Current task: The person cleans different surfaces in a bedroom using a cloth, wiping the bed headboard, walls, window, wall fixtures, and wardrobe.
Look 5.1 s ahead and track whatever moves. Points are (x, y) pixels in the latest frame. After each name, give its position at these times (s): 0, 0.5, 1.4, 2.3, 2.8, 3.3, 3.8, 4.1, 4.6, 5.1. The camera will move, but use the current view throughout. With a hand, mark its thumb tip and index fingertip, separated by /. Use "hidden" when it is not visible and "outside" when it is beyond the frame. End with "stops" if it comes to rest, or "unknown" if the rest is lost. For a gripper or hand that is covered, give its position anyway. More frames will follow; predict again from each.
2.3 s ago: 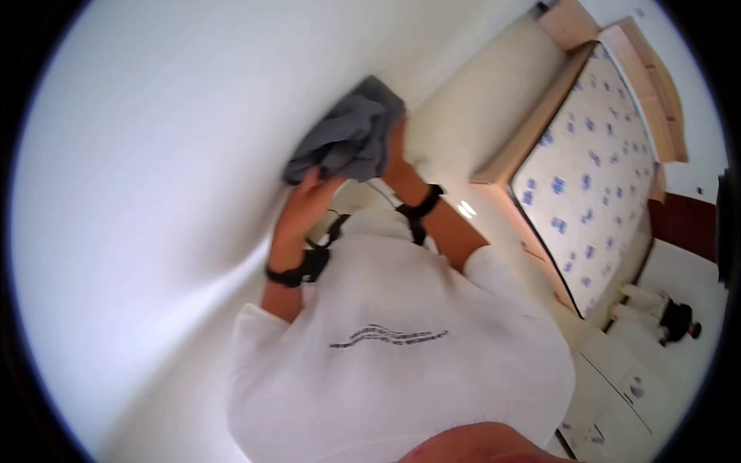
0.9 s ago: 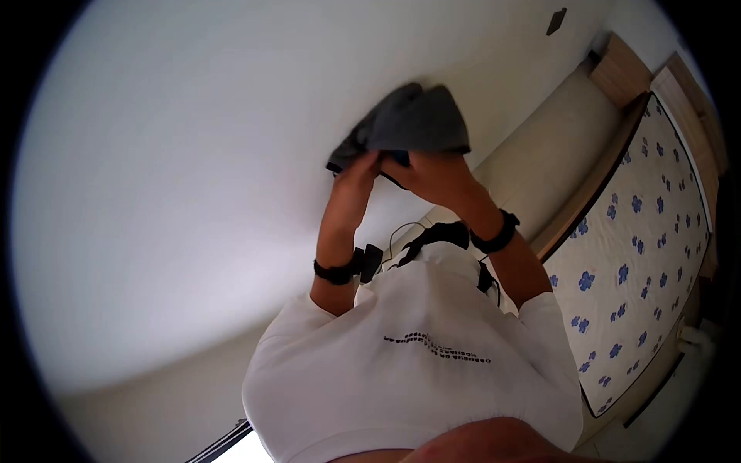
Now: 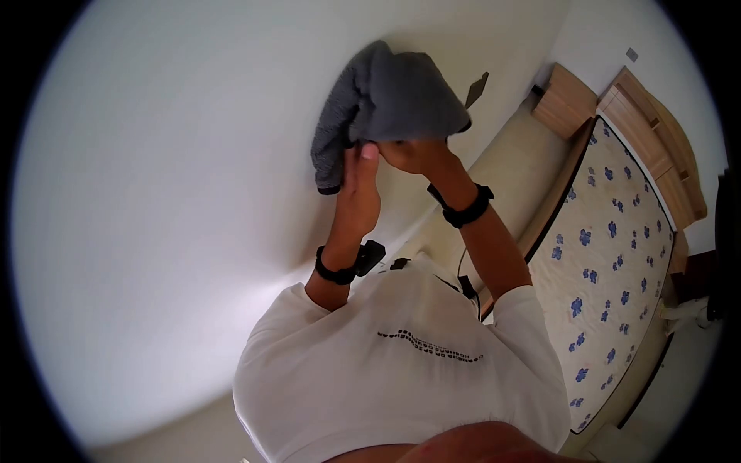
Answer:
gray and blue cleaning cloth: (388, 104) (427, 150) (507, 13) (538, 37) (624, 90) (642, 83) (637, 73) (641, 88) (653, 106) (663, 115)
left hand: (340, 131)/(362, 124) (424, 169)/(413, 154) (499, 43)/(496, 15) (536, 50)/(534, 38) (617, 92)/(611, 87) (628, 77)/(626, 72) (636, 68)/(639, 67) (635, 81)/(639, 79) (647, 103)/(652, 98) (657, 110)/(661, 108)
right hand: (359, 132)/(363, 109) (417, 167)/(419, 140) (518, 9)/outside (555, 50)/(552, 56) (630, 90)/(626, 97) (641, 79)/(638, 79) (630, 75)/(630, 75) (634, 87)/(635, 89) (647, 102)/(646, 105) (658, 115)/(657, 116)

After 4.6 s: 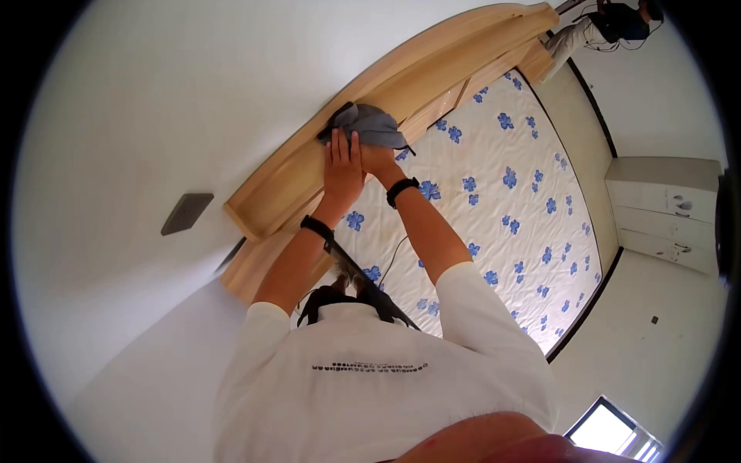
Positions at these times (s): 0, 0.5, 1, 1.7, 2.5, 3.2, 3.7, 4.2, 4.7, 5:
gray and blue cleaning cloth: (367, 125) (402, 95) (373, 120) (329, 175) (396, 110) (467, 53) (496, 38) (481, 44) (420, 82) (387, 110)
left hand: (363, 168)/(353, 132) (393, 134)/(391, 104) (258, 222)/(259, 213) (302, 213)/(295, 188) (367, 140)/(369, 108) (375, 135)/(384, 98) (372, 141)/(381, 102) (375, 135)/(385, 99) (391, 124)/(399, 93) (368, 150)/(380, 116)
right hand: (351, 150)/(352, 142) (389, 109)/(387, 106) (367, 128)/(364, 120) (308, 180)/(314, 172) (374, 114)/(375, 113) (461, 54)/(463, 56) (492, 41)/(490, 36) (478, 48)/(475, 41) (410, 93)/(409, 88) (370, 123)/(374, 120)

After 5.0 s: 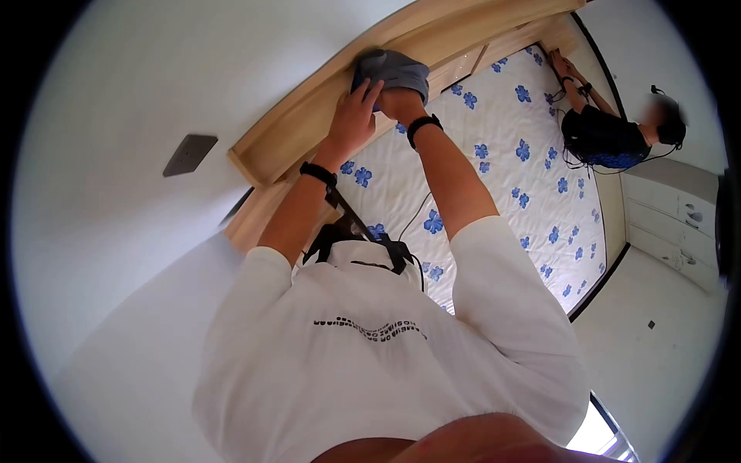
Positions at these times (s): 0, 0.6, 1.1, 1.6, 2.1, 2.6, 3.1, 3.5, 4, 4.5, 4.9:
gray and blue cleaning cloth: (390, 74) (330, 122) (363, 104) (381, 68) (340, 108) (335, 128) (358, 118) (395, 58) (324, 96) (249, 169) (245, 160)
left hand: (370, 108)/(382, 79) (319, 160)/(305, 133) (341, 139)/(327, 112) (373, 104)/(367, 88) (324, 157)/(314, 139) (306, 142)/(291, 133) (327, 150)/(327, 150) (341, 93)/(327, 79) (322, 141)/(326, 125) (238, 212)/(237, 198) (232, 165)/(219, 161)
right hand: (375, 86)/(379, 83) (317, 131)/(323, 124) (368, 96)/(371, 91) (373, 80)/(371, 64) (349, 122)/(341, 103) (353, 150)/(357, 132) (375, 94)/(393, 83) (395, 14)/outside (308, 97)/(316, 65) (239, 161)/(238, 140) (249, 162)/(248, 142)

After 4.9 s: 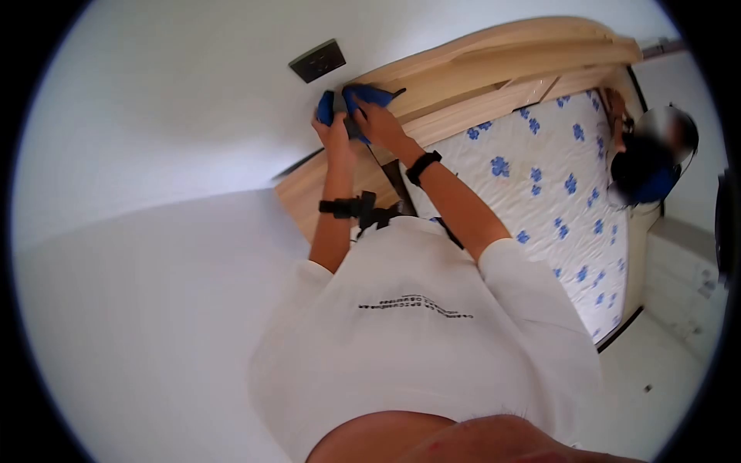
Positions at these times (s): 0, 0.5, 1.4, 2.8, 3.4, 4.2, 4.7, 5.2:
gray and blue cleaning cloth: (351, 106) (374, 96) (434, 67) (463, 63) (484, 60) (469, 74) (439, 79) (437, 89)
left hand: (339, 106)/(322, 100) (364, 104)/(350, 85) (425, 83)/(419, 62) (449, 76)/(456, 60) (468, 66)/(475, 56) (460, 95)/(457, 64) (444, 96)/(442, 74) (444, 98)/(442, 71)
right hand: (357, 108)/(357, 93) (380, 75)/(383, 80) (446, 56)/(455, 54) (466, 55)/(473, 48) (487, 63)/(491, 46) (562, 223)/(577, 200) (611, 368)/(611, 348) (587, 374)/(579, 346)

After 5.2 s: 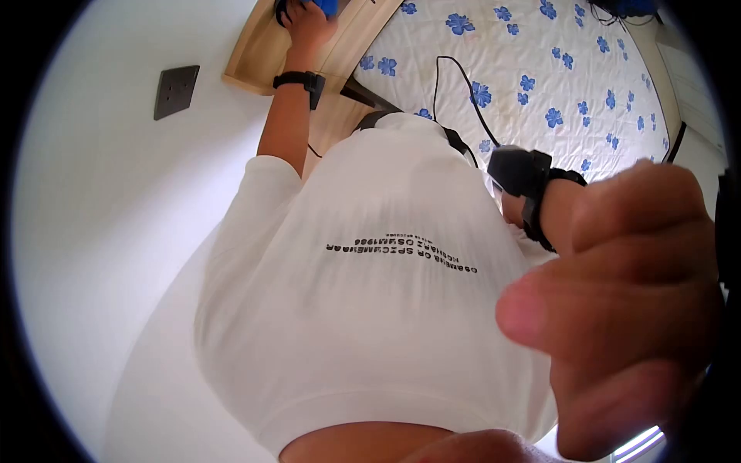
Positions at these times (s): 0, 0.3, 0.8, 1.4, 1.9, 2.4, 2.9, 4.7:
gray and blue cleaning cloth: (313, 7) (311, 7) (317, 0) (416, 7) (453, 28) (490, 55) (525, 86) hidden
left hand: (328, 8)/outside (317, 31)/(293, 11) (320, 14)/outside (405, 15)/outside unknown
right hand: (522, 453)/(542, 367) (536, 445)/(550, 366) (528, 449)/(517, 376) (400, 38)/outside unknown

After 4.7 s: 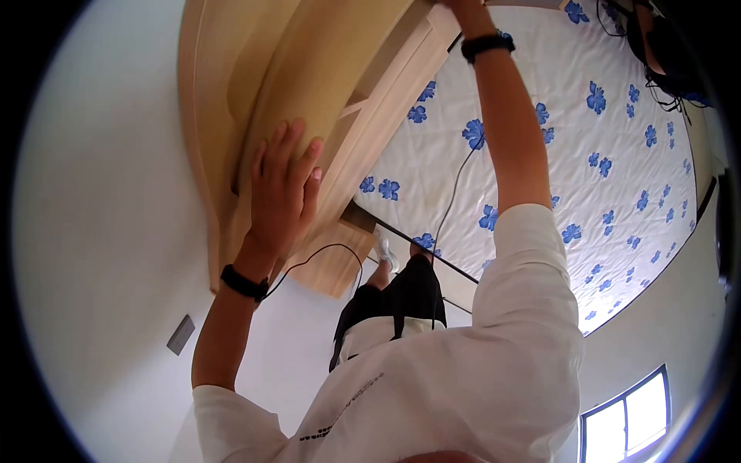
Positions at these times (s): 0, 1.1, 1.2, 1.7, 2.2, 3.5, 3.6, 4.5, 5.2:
gray and blue cleaning cloth: hidden (366, 95) (355, 109) (368, 98) (375, 162) (303, 229) (298, 243) (226, 370) (237, 305)

